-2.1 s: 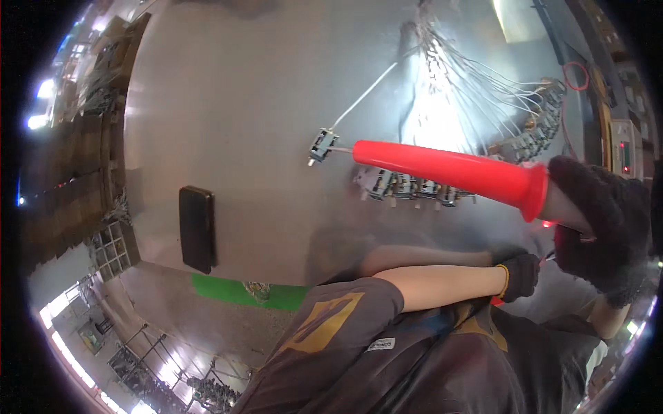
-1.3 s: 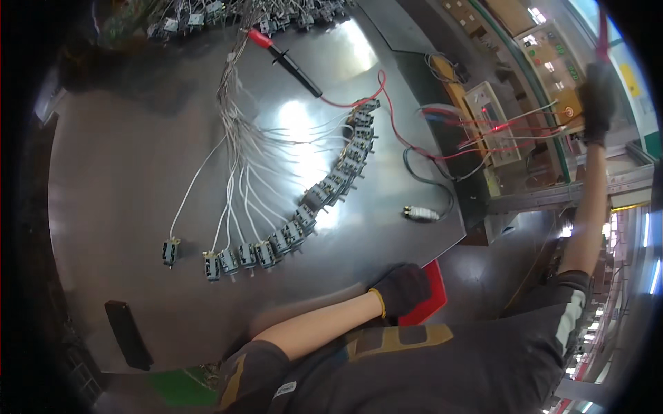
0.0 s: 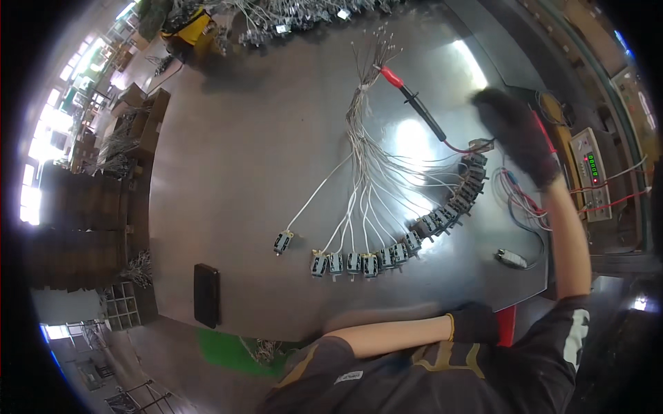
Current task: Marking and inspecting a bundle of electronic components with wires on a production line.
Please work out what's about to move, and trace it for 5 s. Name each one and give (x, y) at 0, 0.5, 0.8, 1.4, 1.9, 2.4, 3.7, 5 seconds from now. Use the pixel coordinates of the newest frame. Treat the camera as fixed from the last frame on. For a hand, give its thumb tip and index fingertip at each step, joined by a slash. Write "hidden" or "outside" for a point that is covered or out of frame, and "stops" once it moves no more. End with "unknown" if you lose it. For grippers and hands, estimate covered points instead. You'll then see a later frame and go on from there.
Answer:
black test clip with red tip: (412, 100) (385, 87) (358, 101) (369, 105) (517, 74) (523, 148) hidden (537, 129)
bundle of wired components: (381, 188) (381, 188) (369, 193) (368, 204) (352, 203) (340, 198) (341, 206) (339, 205)
left hand: (486, 342)/(486, 339) (343, 101)/(325, 82) (350, 95)/(345, 82) (358, 95)/(353, 95) (325, 121)/(318, 124) (308, 134)/(300, 127) (300, 130)/(295, 134) (302, 129)/(296, 131)
right hand: (485, 114)/(476, 103) (369, 79)/(378, 87) (354, 100)/(360, 103) (367, 103)/(366, 112) (515, 72)/(515, 71) (523, 156)/(523, 146) unknown

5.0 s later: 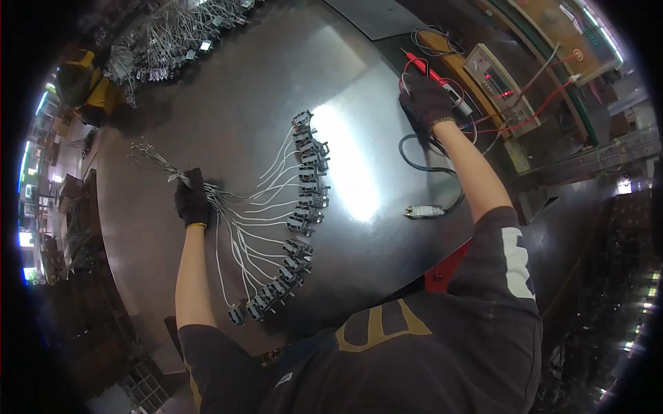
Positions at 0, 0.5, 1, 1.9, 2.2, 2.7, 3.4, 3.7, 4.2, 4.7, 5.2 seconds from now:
black test clip with red tip: (418, 69) (428, 87) (428, 87) (428, 87) (428, 87) (428, 87) (428, 87) (428, 87) (428, 87) hidden hidden
bundle of wired components: (254, 221) (258, 212) (273, 273) (496, 350) (486, 338) (452, 345) (401, 306) (402, 304) (407, 304) (408, 309) (410, 313)
left hand: (195, 170)/(194, 173) (200, 167)/(206, 172) (223, 235)/(109, 196) (525, 358)/(542, 341) (510, 367)/(532, 350) (414, 261)/(416, 256) (410, 258)/(417, 255) (408, 257)/(416, 255) (421, 258)/(428, 254) (375, 293)/(373, 286) (301, 350)/(295, 350)
right hand: (402, 91)/(408, 77) (390, 233)/(393, 225) (270, 290)/(259, 218) (571, 341)/(567, 316) (542, 361)/(540, 342) (477, 337)/(467, 341) (405, 308)/(400, 314) (405, 305)/(399, 313) (416, 312)/(417, 313) (430, 304)/(428, 292) (259, 379)/(248, 383)

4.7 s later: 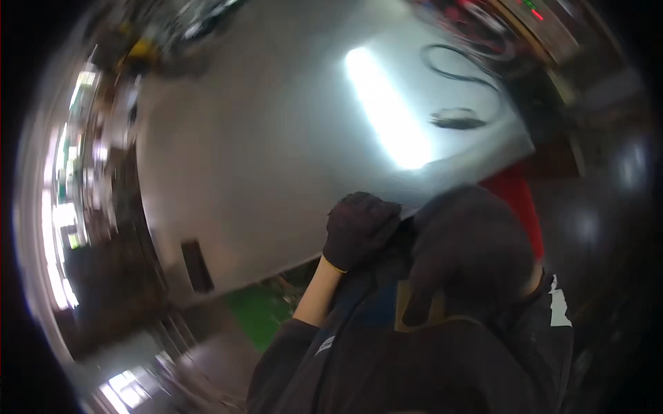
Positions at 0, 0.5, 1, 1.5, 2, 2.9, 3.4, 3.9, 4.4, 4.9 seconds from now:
bundle of wired components: hidden (298, 317) (298, 317) (298, 317) (299, 318) (313, 311) (318, 303) (329, 298) (329, 295) (337, 296)
left hand: (395, 218)/(392, 210) (321, 296)/(315, 295) (335, 328)/(335, 324) (307, 323)/(311, 335) (309, 320)/(312, 331) (322, 308)/(329, 311) (329, 301)/(335, 299) (340, 310)/(343, 307) (335, 307)/(339, 299) (348, 300)/(353, 307)
right hand: (457, 232)/(454, 214) (250, 307)/(238, 311) (269, 274)/(263, 273) (262, 280)/(261, 270) (263, 279)/(264, 273) (263, 282)/(265, 274) (253, 292)/(255, 285) (261, 283)/(262, 276) (263, 278)/(259, 269) (256, 293)/(256, 285)

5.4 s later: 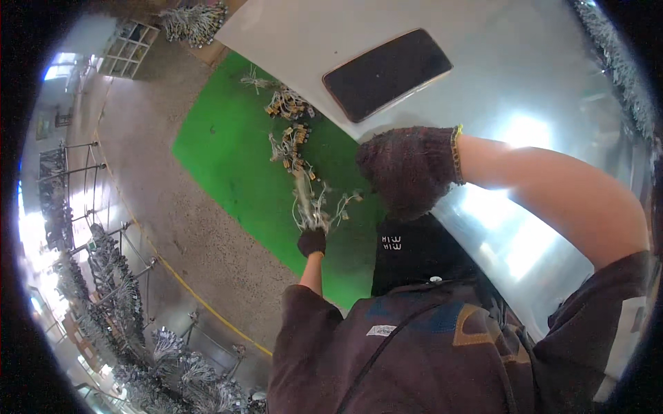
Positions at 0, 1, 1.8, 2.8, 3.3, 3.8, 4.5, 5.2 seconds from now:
bundle of wired components: (315, 207) (318, 223) (319, 209) (268, 289) (580, 233) (563, 173) (581, 184) (577, 191)
left hand: (314, 226)/(308, 234) (315, 233)/(318, 234) (303, 217)/(309, 214) (247, 348)/(244, 343) unknown
right hand: (399, 204)/(393, 186) (388, 204)/(392, 192) (398, 197)/(383, 182) (370, 167)/(375, 156) (497, 265)/(498, 257) (533, 300)/(531, 298) (543, 275)/(564, 263) (540, 283)/(550, 275)

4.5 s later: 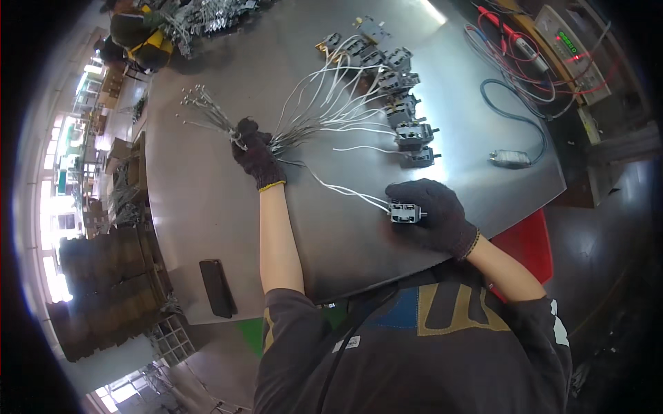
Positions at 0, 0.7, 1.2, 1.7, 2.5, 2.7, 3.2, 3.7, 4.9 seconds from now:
bundle of wired components: (331, 122) (336, 130) (330, 134) (329, 138) (324, 142) (325, 141) (325, 145) (327, 152) (330, 163)
left hand: (245, 120)/(250, 122) (244, 127)/(249, 129) (246, 127)/(251, 128) (247, 127)/(253, 127) (246, 126)/(254, 127) (253, 124)/(255, 124) (261, 124)/(255, 121) (256, 122)/(258, 123) (257, 124)/(269, 127)
right hand: (396, 225)/(390, 193) (422, 217)/(423, 195) (419, 210)/(428, 163) (420, 183)/(423, 140) (429, 211)/(412, 184) (427, 206)/(415, 172) (417, 150)/(420, 114) (402, 188)/(414, 154) (426, 173)/(425, 143)

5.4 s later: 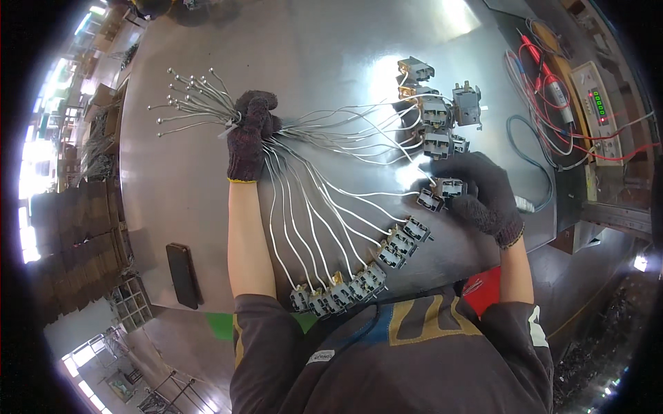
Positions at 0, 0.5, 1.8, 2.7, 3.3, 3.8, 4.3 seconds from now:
bundle of wired components: (331, 166) (332, 165) (332, 174) (329, 179) (328, 179) (328, 178) (334, 173)
right hand: (449, 200)/(442, 164) (418, 204)/(415, 165) (440, 193)/(451, 168) (411, 198)/(413, 156) (433, 186)/(431, 157) (485, 155)/(498, 145) (454, 153)/(454, 113)

